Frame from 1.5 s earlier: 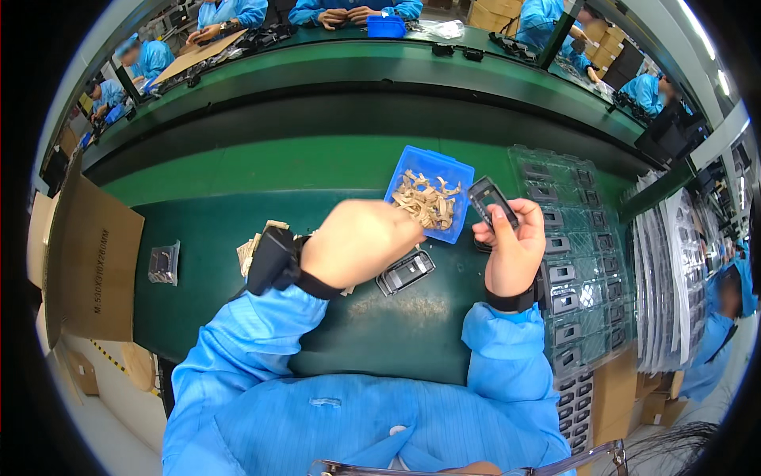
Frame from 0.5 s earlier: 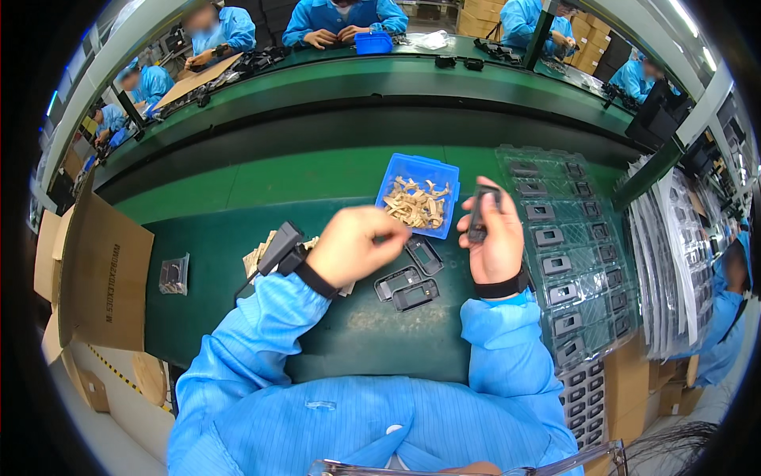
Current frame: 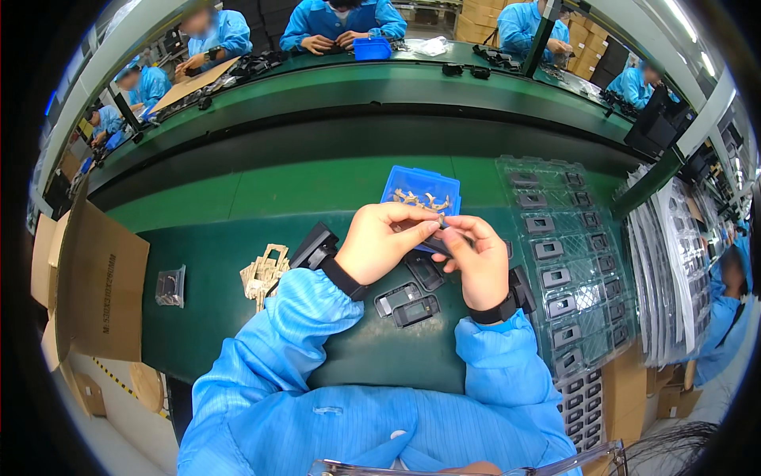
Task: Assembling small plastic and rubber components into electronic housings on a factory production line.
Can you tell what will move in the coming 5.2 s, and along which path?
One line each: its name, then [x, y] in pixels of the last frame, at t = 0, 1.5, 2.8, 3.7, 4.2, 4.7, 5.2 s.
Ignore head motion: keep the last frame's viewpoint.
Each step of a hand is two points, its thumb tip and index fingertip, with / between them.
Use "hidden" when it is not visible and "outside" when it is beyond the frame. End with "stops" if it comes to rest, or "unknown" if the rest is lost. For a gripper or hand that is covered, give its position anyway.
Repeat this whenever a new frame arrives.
black plastic housing: [438, 239] [432, 220] [439, 247] [433, 254] [414, 290] [425, 287] [425, 287]
left hand: [434, 230]/[438, 219] [428, 255]/[429, 241] [428, 243]/[441, 226] [433, 247]/[427, 241] [415, 280]/[397, 277] [349, 268]/[344, 256] [341, 263]/[342, 252]
right hand: [443, 238]/[442, 225] [437, 258]/[444, 232] [447, 247]/[452, 233] [469, 233]/[445, 235] [505, 245]/[503, 222] [493, 263]/[499, 233] [499, 255]/[505, 233]

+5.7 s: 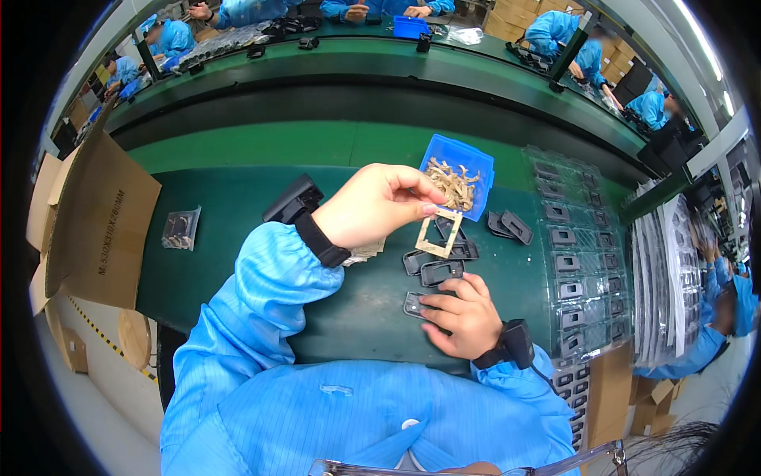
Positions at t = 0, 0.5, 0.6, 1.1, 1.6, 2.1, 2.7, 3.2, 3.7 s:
black adhesive gasket with tan backing: [438, 232] [473, 217] [468, 218] [478, 220] [474, 203] [481, 210] [469, 207] [435, 313] [428, 311]
left hand: [433, 210]/[443, 205] [468, 201]/[470, 191] [465, 202]/[466, 192] [446, 184]/[446, 177] [460, 212]/[464, 203] [460, 216]/[462, 207] [433, 187]/[451, 168] [415, 335]/[433, 304] [410, 327]/[423, 297]
right hand: [434, 321]/[430, 309] [483, 201]/[476, 203] [477, 203]/[470, 204] [491, 203]/[484, 204] [474, 214]/[485, 192] [484, 213]/[471, 204] [484, 212]/[486, 209] [445, 320]/[449, 304] [436, 332]/[447, 306]

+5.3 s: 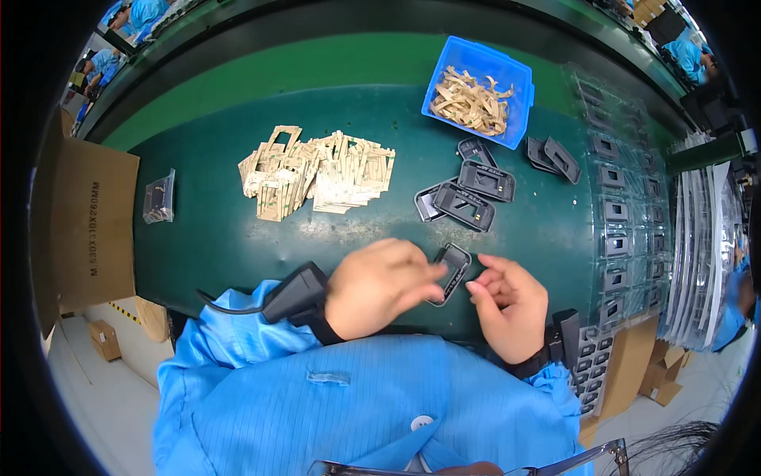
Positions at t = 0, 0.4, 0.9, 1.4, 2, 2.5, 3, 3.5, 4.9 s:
black plastic housing: [446, 274] [438, 277] [445, 276] [497, 208] [483, 119] [477, 128] [509, 124] [511, 139] [509, 133]
left hand: [429, 293]/[435, 271] [430, 264]/[435, 244] [438, 254]/[449, 231] [483, 194]/[492, 174] [472, 103]/[469, 92] [465, 96]/[465, 90] [446, 84]/[451, 76] [504, 132]/[517, 117] [502, 116]/[489, 109]
right hand: [467, 287]/[476, 257] [453, 285]/[463, 257] [462, 264]/[469, 266] [494, 203]/[497, 177] [491, 129]/[495, 122] [477, 153]/[493, 120] [530, 128]/[527, 116] [521, 141]/[522, 128] [503, 141]/[518, 111]

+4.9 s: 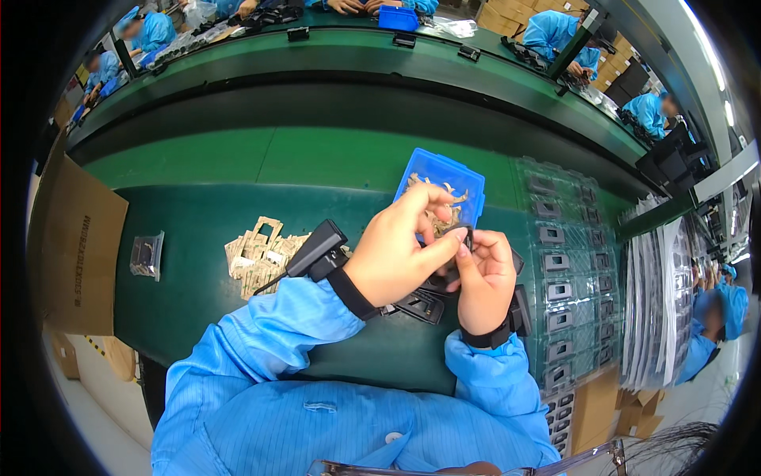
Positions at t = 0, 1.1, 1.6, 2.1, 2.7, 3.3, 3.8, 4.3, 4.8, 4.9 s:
black plastic housing: [461, 242] [460, 223] [455, 231] [451, 248] [455, 255] [447, 264] [431, 280] [428, 285] stops
black adhesive gasket with tan backing: hidden hidden hidden hidden hidden hidden hidden [393, 259] [450, 247] [453, 251]
left hand: [455, 231]/[445, 224] [452, 248]/[458, 236] [424, 212]/[422, 206] [451, 238]/[463, 217] [447, 244]/[467, 233] [447, 249]/[432, 250] [346, 250]/[341, 239] [375, 254]/[372, 248] [442, 228]/[439, 222] [448, 229]/[445, 223]
right hand: [456, 248]/[472, 218] [455, 261]/[467, 225] [459, 256]/[469, 229] [468, 245]/[469, 237] [471, 255]/[477, 244] [474, 247]/[457, 239] [452, 275]/[462, 276] [427, 263]/[431, 245] [457, 234]/[452, 232] [462, 235]/[457, 234]

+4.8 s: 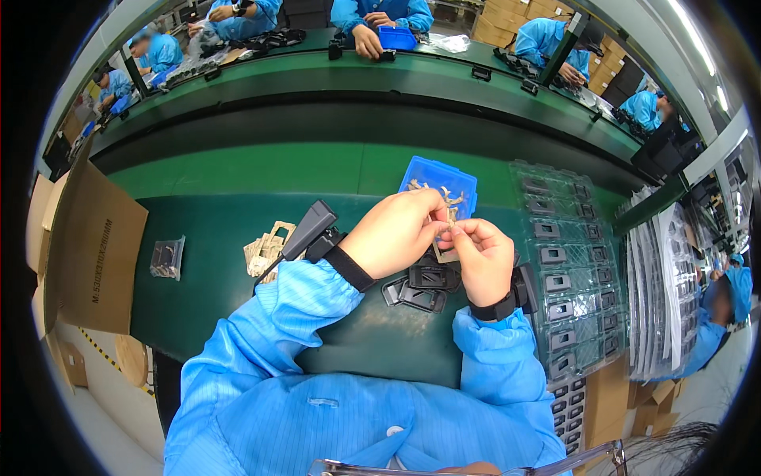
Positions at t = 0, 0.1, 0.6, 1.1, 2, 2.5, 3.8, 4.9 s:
black adhesive gasket with tan backing: [446, 242] [449, 245] [457, 252] [461, 231] [464, 233] [454, 219] [461, 216] [536, 269]
left hand: [438, 224]/[434, 219] [443, 225]/[440, 220] [449, 227]/[447, 222] [445, 237]/[448, 230] [451, 240]/[449, 232] [434, 232]/[438, 224] [439, 226]/[443, 217] [441, 219]/[452, 208]
right hand: [452, 230]/[448, 228] [457, 231]/[453, 230] [467, 231]/[461, 232] [475, 223]/[471, 227] [478, 225]/[473, 223] [443, 235]/[436, 229] [471, 230]/[472, 226] [545, 283]/[552, 271]

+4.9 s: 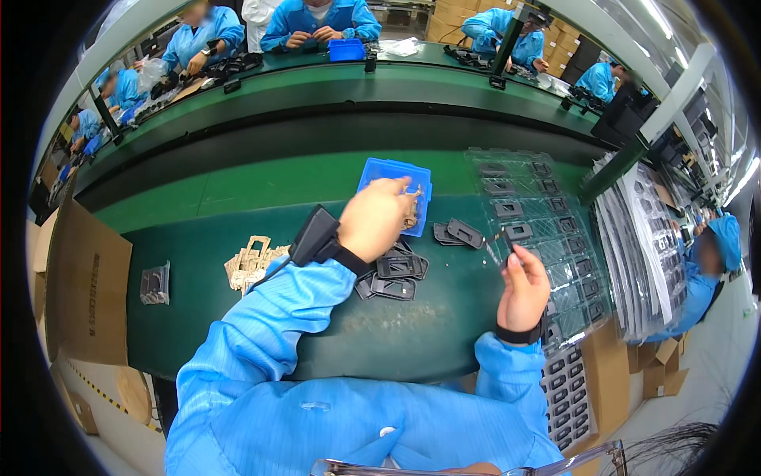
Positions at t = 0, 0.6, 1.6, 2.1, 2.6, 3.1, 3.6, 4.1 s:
black plastic housing: [466, 233] [453, 293] [396, 336] [397, 334] [398, 335] stops
black adhesive gasket with tan backing: [499, 246] [488, 308] [402, 336] [403, 335] [403, 335] [404, 334] [404, 333] [405, 328]
left hand: [400, 213]/[410, 201] [439, 301]/[442, 289] [379, 356]/[389, 333] [380, 355]/[384, 332] [380, 358]/[386, 333] [380, 355]/[386, 332] [380, 357]/[389, 336] [391, 364]/[398, 346]
right hand: [510, 259]/[516, 246] [486, 331]/[497, 313] [418, 346]/[413, 326] [418, 345]/[412, 324] [419, 345]/[413, 322] [421, 342]/[415, 319] [420, 345]/[413, 315] [421, 334]/[417, 308]

